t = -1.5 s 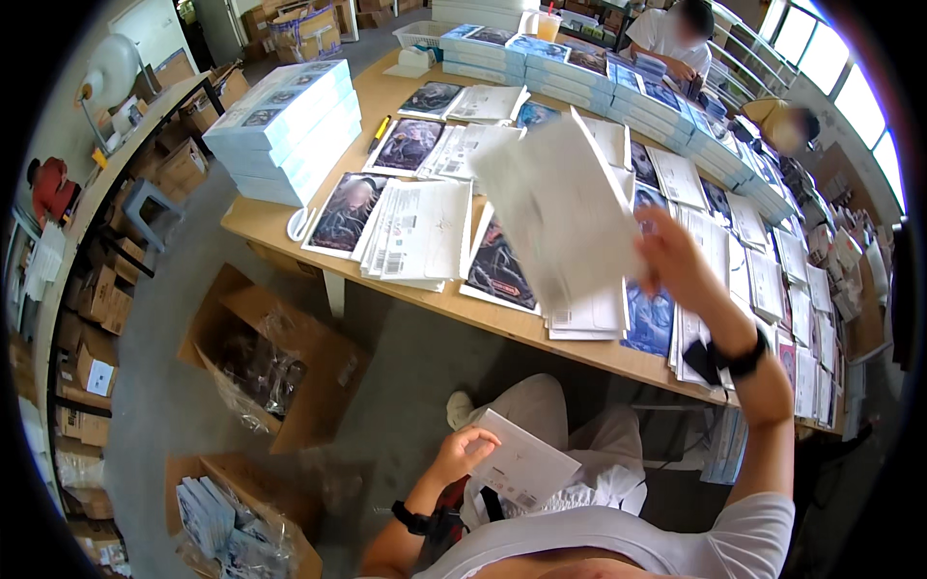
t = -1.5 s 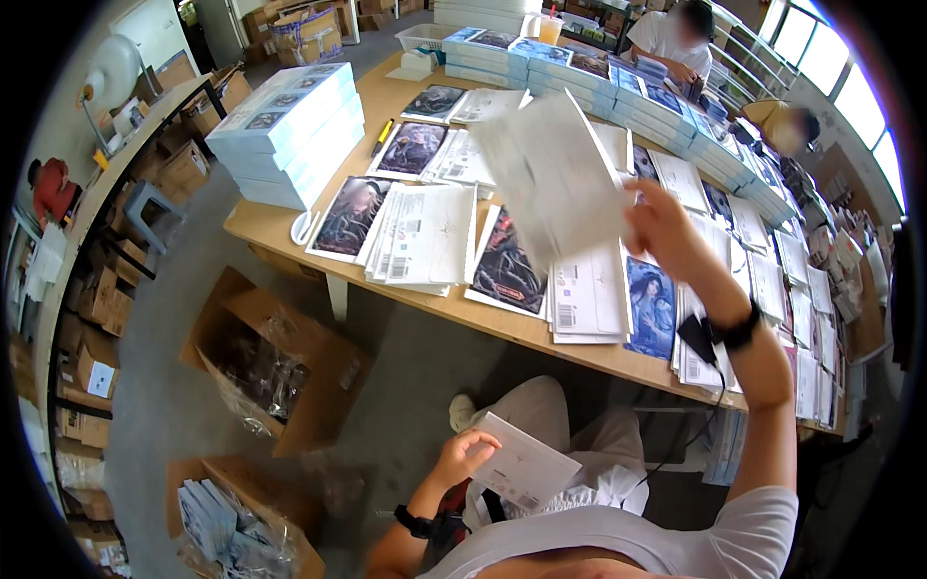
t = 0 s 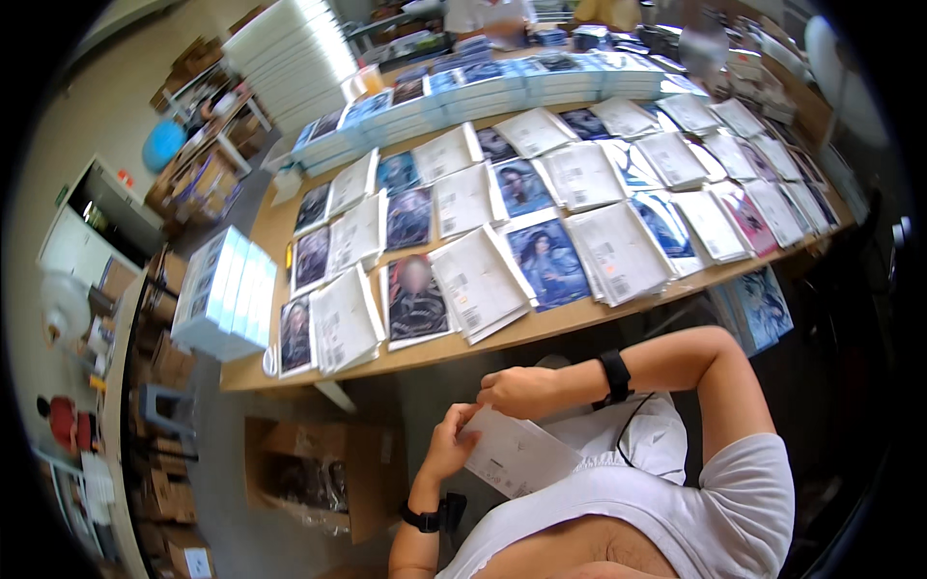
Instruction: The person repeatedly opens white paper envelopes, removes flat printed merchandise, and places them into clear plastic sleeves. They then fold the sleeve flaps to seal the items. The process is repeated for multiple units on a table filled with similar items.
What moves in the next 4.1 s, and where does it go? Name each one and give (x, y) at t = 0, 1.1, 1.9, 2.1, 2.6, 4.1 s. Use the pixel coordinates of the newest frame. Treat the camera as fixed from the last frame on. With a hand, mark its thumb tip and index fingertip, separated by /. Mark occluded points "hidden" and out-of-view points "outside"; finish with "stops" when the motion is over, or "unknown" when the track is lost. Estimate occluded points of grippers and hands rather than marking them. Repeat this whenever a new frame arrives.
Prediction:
white envelope with pink print inside: (519, 453) (645, 392) (647, 387) (648, 383) (650, 383) (675, 381)
left hand: (481, 432)/(478, 408) (560, 392)/(565, 357) (616, 379)/(596, 369) (606, 380)/(593, 367) (606, 372)/(596, 371) (604, 374)/(580, 378)
right hand: (498, 410)/(486, 406) (630, 403)/(633, 394) (625, 390)/(624, 383) (626, 386)/(626, 381) (632, 384)/(629, 378) (623, 391)/(625, 387)

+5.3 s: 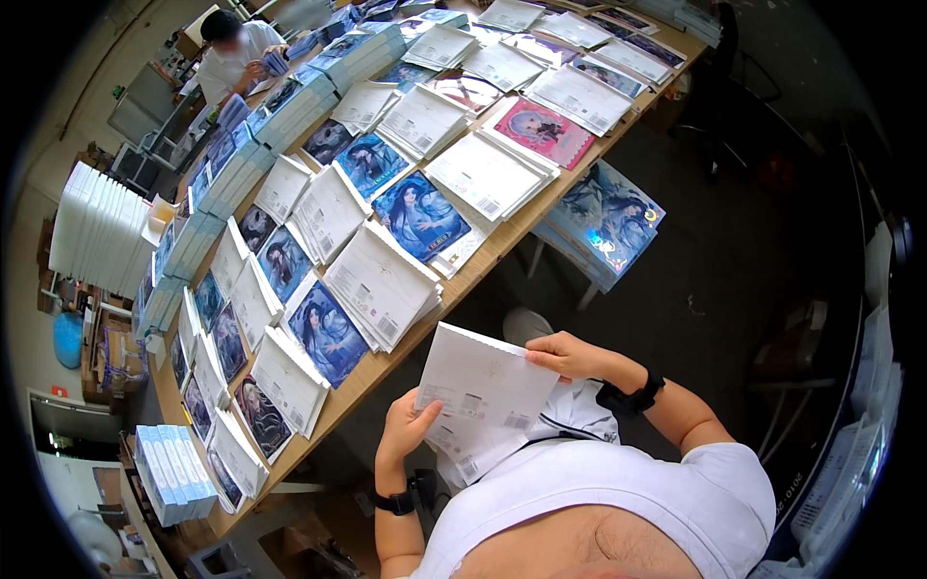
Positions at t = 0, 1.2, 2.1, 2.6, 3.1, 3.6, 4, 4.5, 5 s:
white envelope with pink print inside: (485, 385) (579, 97) stops
white envelope with dark print inside: (471, 453) (449, 426) (451, 427) (453, 430) (450, 402) (448, 413) (443, 414) (444, 408) (457, 426)
left hand: (439, 404)/(443, 397) (414, 415)/(411, 380) (422, 409)/(425, 387) (422, 412)/(424, 394) (471, 417)/(408, 355) (433, 413)/(419, 360) (435, 421)/(418, 358) (439, 417)/(415, 355) (441, 407)/(436, 395)
right hand: (526, 356)/(532, 368) (506, 298)/(478, 287) (472, 385)/(454, 356) (491, 413)/(476, 412) (491, 404)/(469, 392) (485, 395)/(465, 382) (483, 397)/(462, 386) (485, 397)/(462, 386) (481, 396)/(467, 392)

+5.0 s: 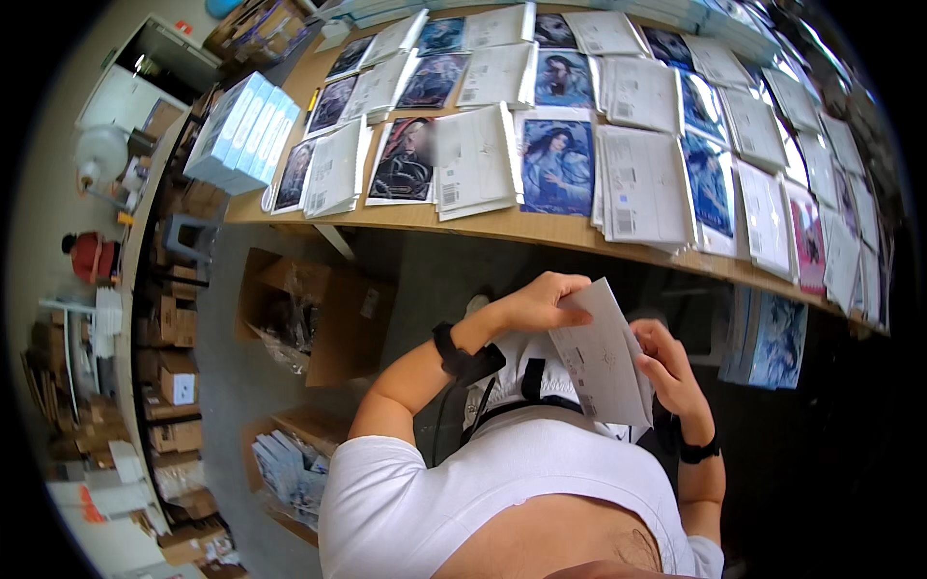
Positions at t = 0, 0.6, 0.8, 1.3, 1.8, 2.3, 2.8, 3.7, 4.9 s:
white envelope with dark print inside: (601, 355) (524, 285) (423, 136) (397, 80) stops
light blue illustrated box: (220, 124) (220, 124) (220, 124) (220, 124) (216, 134) (225, 130) (188, 151) (591, 405) (600, 374)
left hand: (589, 322)/(591, 308) (475, 285)/(478, 268) (386, 294)/(386, 280) (320, 349)/(321, 345) (225, 183)/(194, 172) (228, 164)/(213, 146) (159, 212)/(143, 205) (495, 404)/(509, 349) (284, 221)/(286, 219)
right hand: (639, 354)/(629, 338) (582, 302)/(582, 303) (472, 157)/(467, 153) (409, 92)/(411, 86) (516, 198)/(502, 171) (734, 298)/(739, 277) (666, 273)/(665, 254) (654, 418)/(679, 376) (676, 350)/(685, 331)

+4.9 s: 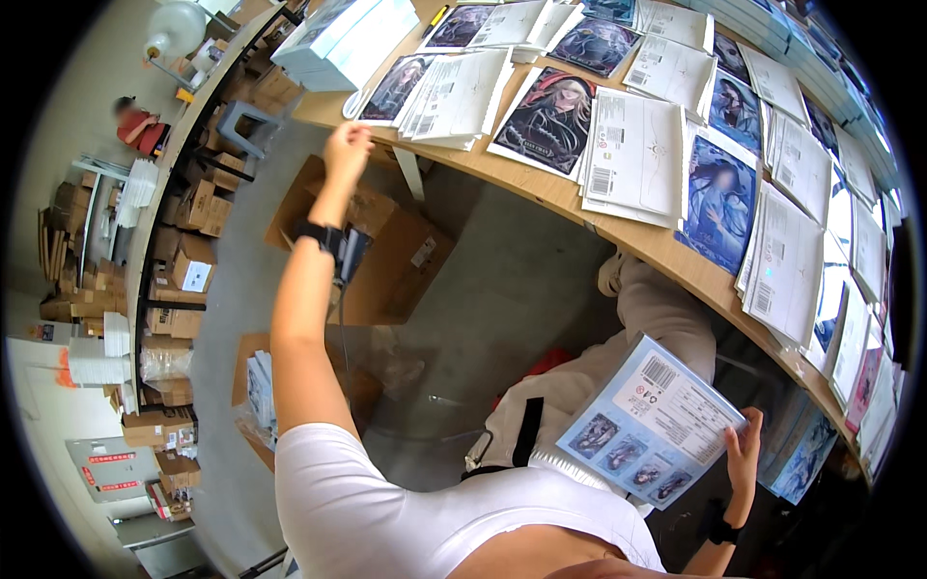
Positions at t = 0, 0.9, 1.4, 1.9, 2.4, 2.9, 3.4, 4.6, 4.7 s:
light blue illustrated box: (650, 423) (637, 415) (642, 402) (637, 406) (636, 421) (634, 420) (676, 393) (683, 454) (682, 454)
small white letter opener: (355, 104) (328, 117) (310, 111) (584, 323) (648, 367) (674, 380) (774, 424) (736, 449) (738, 445)
left hand: (367, 132)/(369, 130) (334, 121)/(328, 126) (317, 110)/(321, 111) (572, 325)/(574, 316) (631, 369)/(625, 364) (618, 361)/(627, 326) (625, 380)/(639, 331) (626, 457)/(659, 435) (627, 456)/(660, 435)
right hand: (728, 428)/(742, 413) (714, 406)/(729, 395) (706, 394)/(722, 381) (702, 387)/(715, 373) (700, 390)/(718, 363) (682, 389)/(683, 374) (765, 431)/(769, 413) (712, 469)/(724, 437) (710, 465)/(724, 424)

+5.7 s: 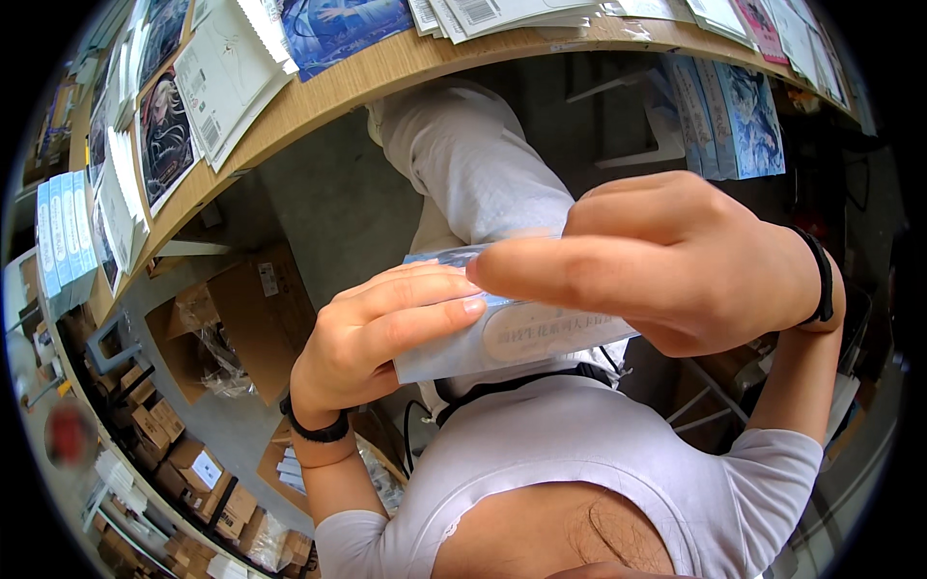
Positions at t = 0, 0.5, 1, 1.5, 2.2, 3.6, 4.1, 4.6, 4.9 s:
light blue illustrated box: (514, 318) (525, 274) (458, 200) (464, 211) (483, 219) (541, 229) (541, 230) (530, 227) (525, 228)
small white letter opener: (704, 194) (744, 173) (645, 152) (577, 169) (621, 253) (652, 191) (635, 196) (630, 185) (627, 185)
left hand: (443, 339)/(480, 307) (393, 347)/(379, 324) (456, 338)/(463, 340) (391, 258)/(337, 196) (373, 261)/(347, 212) (563, 219)/(586, 153) (576, 220)/(572, 156) (571, 220)/(569, 156) (568, 221)/(565, 156)
right hand: (596, 289)/(503, 268) (735, 194)/(728, 120) (646, 165)/(627, 142) (579, 178)/(564, 161) (614, 263)/(618, 252) (629, 193)/(635, 181) (610, 195)/(618, 183) (600, 184)/(612, 172) (599, 187)/(610, 175)

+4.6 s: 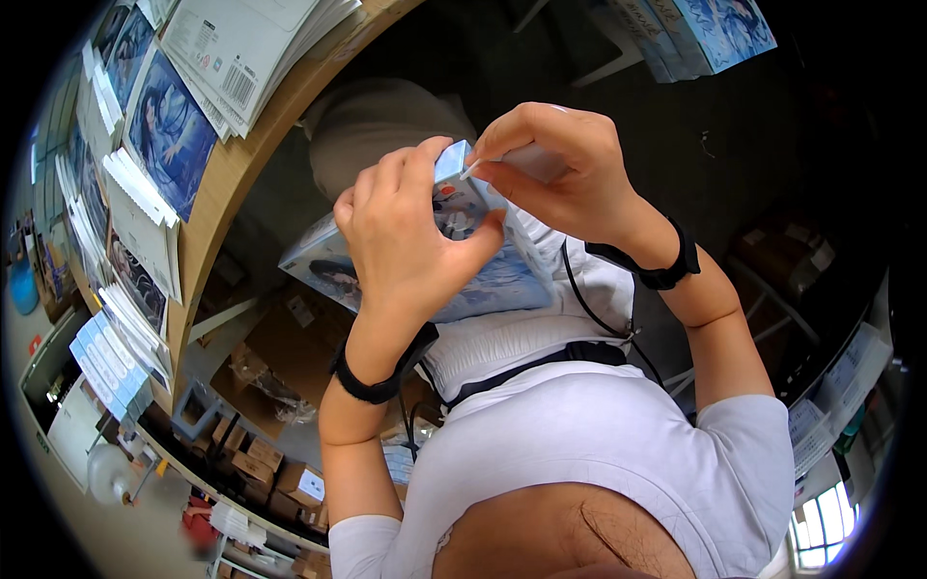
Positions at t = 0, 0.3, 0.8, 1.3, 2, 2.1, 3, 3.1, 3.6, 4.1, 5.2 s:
light blue illustrated box: (435, 249) (431, 251) (428, 250) (424, 254) (421, 254) (422, 253) (417, 253) (417, 254) (417, 261) (421, 264) (423, 268)
small white letter opener: (524, 159) (522, 160) (524, 158) (523, 175) (499, 143) (501, 146) (499, 153) (496, 152) (489, 152) (478, 150) (479, 155)
left hand: (486, 216)/(449, 147) (484, 217)/(447, 148) (477, 220)/(442, 143) (454, 228)/(433, 148) (472, 215)/(433, 151) (474, 209)/(435, 151) (461, 190)/(445, 144) (458, 192)/(443, 144) (438, 210)/(434, 150) (439, 209)/(437, 152) (441, 217)/(442, 160)
right hand: (485, 175)/(487, 158) (487, 178)/(489, 161) (485, 171)/(488, 159) (501, 188)/(502, 181) (466, 158)/(470, 144) (465, 157)/(471, 144) (464, 162)/(467, 148) (463, 161)/(465, 147) (460, 168)/(463, 155) (462, 167)/(457, 156) (466, 187)/(463, 173)

